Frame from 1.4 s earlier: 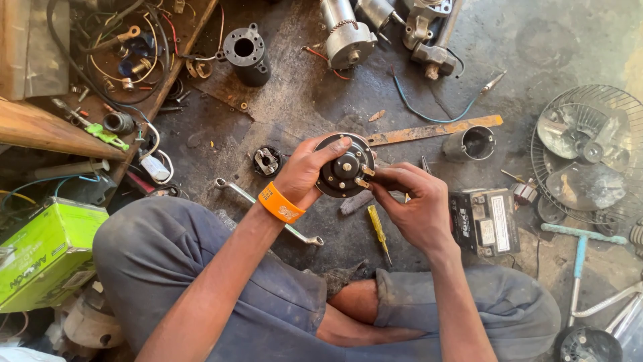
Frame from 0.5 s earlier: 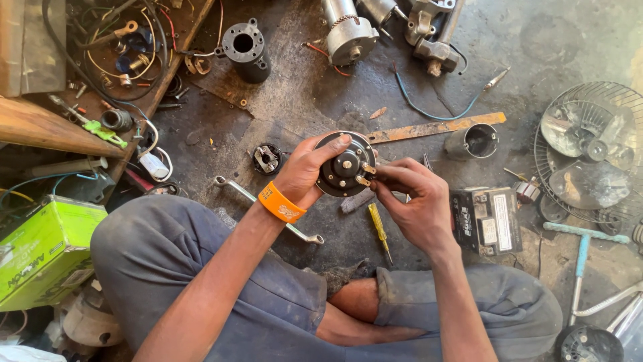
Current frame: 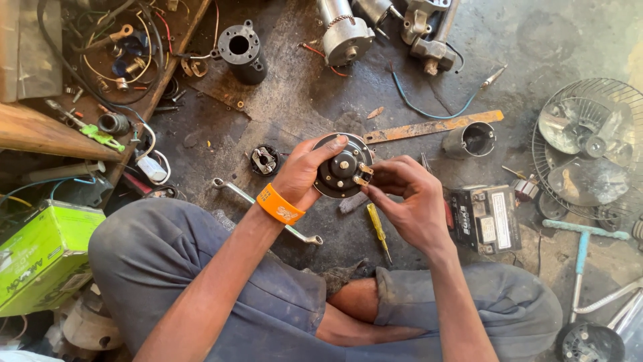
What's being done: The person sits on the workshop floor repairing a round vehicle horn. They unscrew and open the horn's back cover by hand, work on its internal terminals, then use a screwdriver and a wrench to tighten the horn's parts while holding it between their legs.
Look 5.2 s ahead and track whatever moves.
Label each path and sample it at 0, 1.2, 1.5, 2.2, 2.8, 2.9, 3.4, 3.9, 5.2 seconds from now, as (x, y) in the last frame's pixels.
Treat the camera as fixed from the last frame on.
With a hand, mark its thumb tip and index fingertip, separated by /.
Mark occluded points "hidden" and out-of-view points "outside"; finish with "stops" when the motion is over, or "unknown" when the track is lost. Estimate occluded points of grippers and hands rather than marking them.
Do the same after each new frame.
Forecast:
round black vehicle horn: (343, 165) (53, 173) (55, 103) (85, 69) (30, 79) (32, 86) outside outside outside
left hand: (339, 138)/(355, 142) (34, 151)/(60, 154) (33, 77)/(61, 81) (63, 41)/(92, 47) (14, 55)/(42, 59) (10, 58)/(38, 63) outside outside outside
right hand: (367, 188)/(372, 171) (83, 189)/(81, 176) (85, 120)/(84, 109) (119, 87)/(116, 76) (56, 101)/(57, 87) (61, 103)/(62, 92) (65, 193)/(73, 181) outside outside

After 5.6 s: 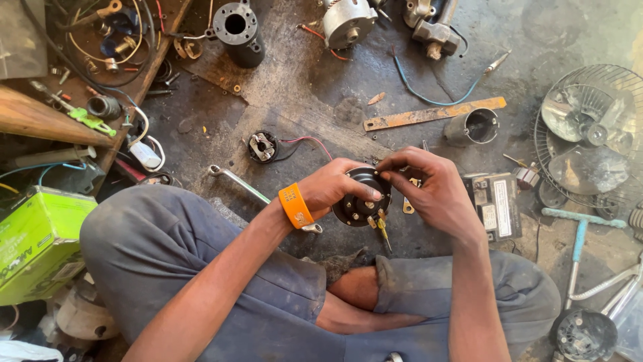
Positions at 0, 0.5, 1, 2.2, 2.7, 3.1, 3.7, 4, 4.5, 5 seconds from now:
round black vehicle horn: (362, 196) (317, 219) (291, 235) (217, 269) (207, 292) (195, 306) (183, 295) (120, 275) (90, 341) (103, 335)
left hand: (376, 196)/(382, 191) (330, 217)/(341, 209) (304, 232)/(319, 223) (232, 272)/(253, 257) (219, 298)/(242, 280) (209, 307)/(227, 276) (191, 297)/(202, 270) (118, 267)/(125, 242) (70, 305)/(101, 306) (102, 351)/(126, 322)
right hand: (384, 176)/(380, 168) (335, 199)/(330, 188) (310, 217)/(303, 203) (235, 260)/(231, 242) (228, 281)/(222, 264) (212, 296)/(206, 277) (232, 279)/(222, 276) (223, 269)/(220, 254) (185, 302)/(185, 286) (138, 306)/(144, 288)

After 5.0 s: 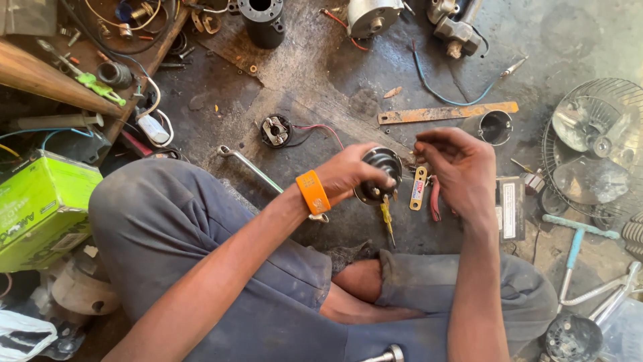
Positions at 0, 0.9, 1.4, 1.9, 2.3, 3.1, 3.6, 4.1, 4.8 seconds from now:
round black vehicle horn: (378, 175) (382, 171) (382, 171) (390, 170) (385, 162) (347, 115) (341, 107) (312, 124) (293, 142)
left hand: (388, 182)/(394, 167) (393, 183)/(400, 154) (389, 185)/(395, 161) (402, 186)/(404, 161) (392, 175)/(396, 154) (328, 96)/(346, 84) (315, 80)/(344, 71) (309, 91)/(329, 98) (292, 102)/(311, 120)
right hand: (422, 147)/(420, 136) (386, 156)/(387, 142) (381, 159)/(384, 150) (416, 146)/(410, 141) (446, 129)/(443, 120) (388, 143)/(395, 144) (414, 128)/(417, 127) (279, 145)/(276, 121) (263, 172)/(256, 146)

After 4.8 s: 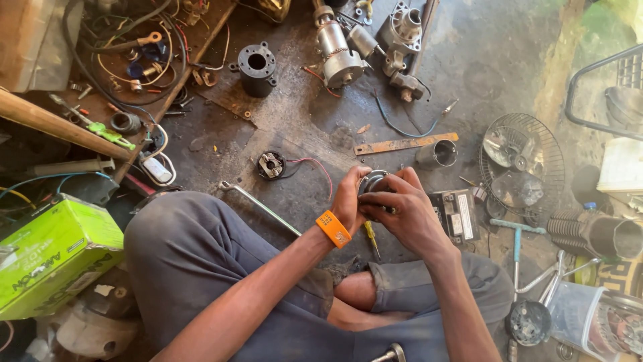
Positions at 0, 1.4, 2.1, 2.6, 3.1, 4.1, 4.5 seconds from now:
round black vehicle horn: (376, 194) (380, 199) (385, 195) (392, 195) (404, 221) (412, 174) (405, 189)
left hand: (363, 167)/(379, 178) (365, 171)/(384, 180) (369, 169)/(389, 176) (378, 167)/(399, 177) (399, 187)/(406, 199) (402, 155)/(410, 158) (406, 168)/(408, 172)
right hand: (366, 216)/(361, 200) (371, 220)/(369, 206) (375, 214)/(379, 202) (402, 188)/(402, 177) (422, 197)/(419, 196) (436, 161)/(433, 162) (441, 160)/(438, 156)

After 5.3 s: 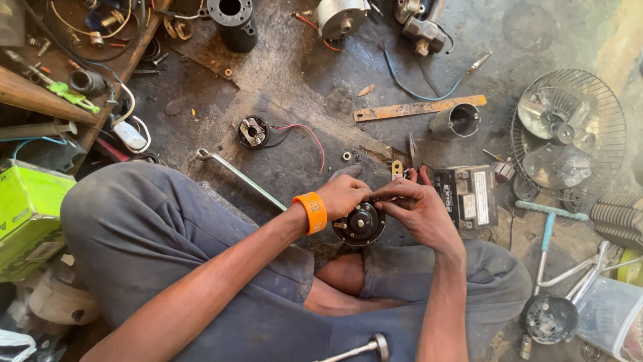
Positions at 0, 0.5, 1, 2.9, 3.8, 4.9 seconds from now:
round black vehicle horn: (360, 219) (365, 219) (368, 219) hidden (388, 231) (390, 228)
right hand: (377, 207)/(373, 201) (386, 202)/(381, 199) (388, 200)/(384, 195) (382, 173)/(381, 168) (410, 218)/(407, 212) (413, 214)/(412, 209)

